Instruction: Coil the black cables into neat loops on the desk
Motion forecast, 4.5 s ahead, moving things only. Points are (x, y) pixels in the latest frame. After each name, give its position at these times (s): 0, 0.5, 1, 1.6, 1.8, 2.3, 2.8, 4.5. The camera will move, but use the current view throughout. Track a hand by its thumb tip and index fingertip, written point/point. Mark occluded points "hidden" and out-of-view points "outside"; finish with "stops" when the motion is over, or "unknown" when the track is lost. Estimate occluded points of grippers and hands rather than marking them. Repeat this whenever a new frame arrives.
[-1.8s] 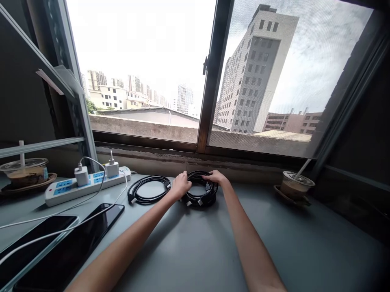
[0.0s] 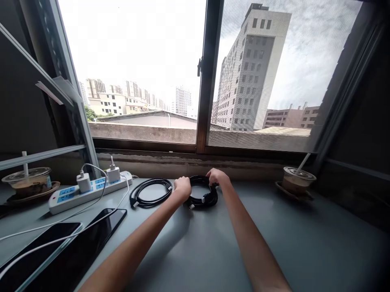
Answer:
right hand: (205, 179)/(206, 179) (211, 165)/(211, 161) (235, 145)/(235, 139) (228, 139)/(231, 140) (236, 138)/(236, 138) (217, 139)/(218, 134) (217, 130)/(222, 125) unknown

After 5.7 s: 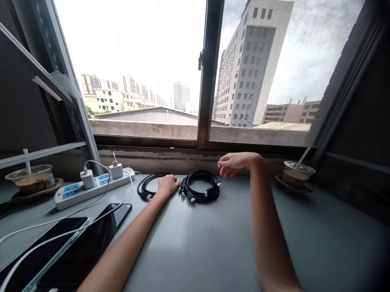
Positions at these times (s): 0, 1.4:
right hand: (217, 164)/(220, 169) (218, 179)/(209, 173)

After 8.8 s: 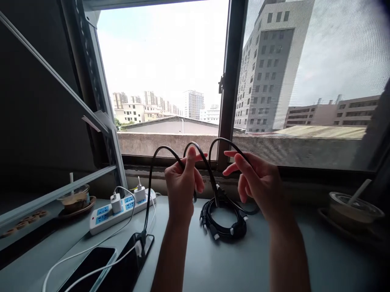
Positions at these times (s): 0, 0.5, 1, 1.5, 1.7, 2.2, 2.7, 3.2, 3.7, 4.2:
black cable: (201, 162) (203, 176) (207, 178) (212, 183) (211, 197) (233, 179) (240, 173) (214, 178) (206, 198) (221, 181)
left hand: (197, 150)/(208, 161) (190, 160)/(210, 162) (209, 160)/(232, 170) (196, 163)/(230, 166) (184, 162)/(215, 173) (216, 166)/(233, 202) (253, 175)/(223, 146) (194, 159)/(187, 179) (188, 163)/(182, 186) (202, 167)/(201, 185)
right hand: (233, 159)/(223, 158) (203, 180)/(202, 169) (224, 171)/(223, 155) (219, 172)/(216, 161) (202, 183)/(202, 176) (235, 156)/(231, 150) (245, 155)/(241, 147) (236, 156)/(223, 159) (205, 197)/(196, 173) (228, 167)/(224, 162)

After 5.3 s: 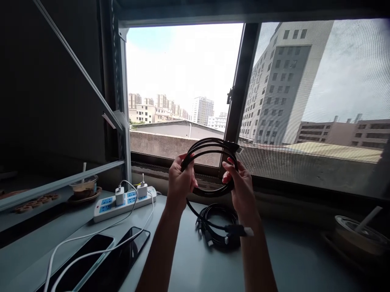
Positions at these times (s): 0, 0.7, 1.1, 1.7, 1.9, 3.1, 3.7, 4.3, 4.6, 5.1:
black cable: (210, 167) (211, 175) (208, 178) (201, 177) (201, 175) (201, 180) (207, 188) (235, 190) (231, 196) (225, 217)
left hand: (198, 155)/(194, 157) (198, 162)/(194, 152) (197, 158)/(194, 151) (193, 158)/(181, 174) (192, 156)/(182, 173) (189, 160)/(185, 173) (199, 160)/(190, 176) (225, 193)/(221, 198) (215, 190)/(214, 190) (212, 215)/(207, 211)
right hand: (224, 162)/(227, 161) (240, 159)/(232, 150) (239, 160)/(234, 152) (227, 166)/(217, 170) (228, 162)/(212, 169) (218, 175)/(210, 167) (216, 172)/(212, 160) (250, 172)/(247, 164) (245, 181)/(240, 172) (236, 210)/(231, 200)

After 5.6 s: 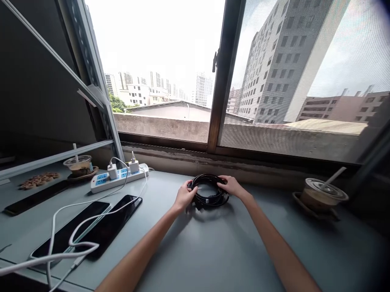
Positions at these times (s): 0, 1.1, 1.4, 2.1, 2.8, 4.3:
left hand: (198, 187)/(194, 182) (202, 189)/(197, 183) (203, 185)/(202, 181) (203, 190)/(202, 180) (216, 209)/(216, 198) (212, 207)/(218, 199)
right hand: (218, 185)/(215, 179) (220, 183)/(216, 177) (221, 175)/(218, 174) (216, 181)/(215, 176) (219, 192)/(220, 189) (222, 189)/(216, 179)

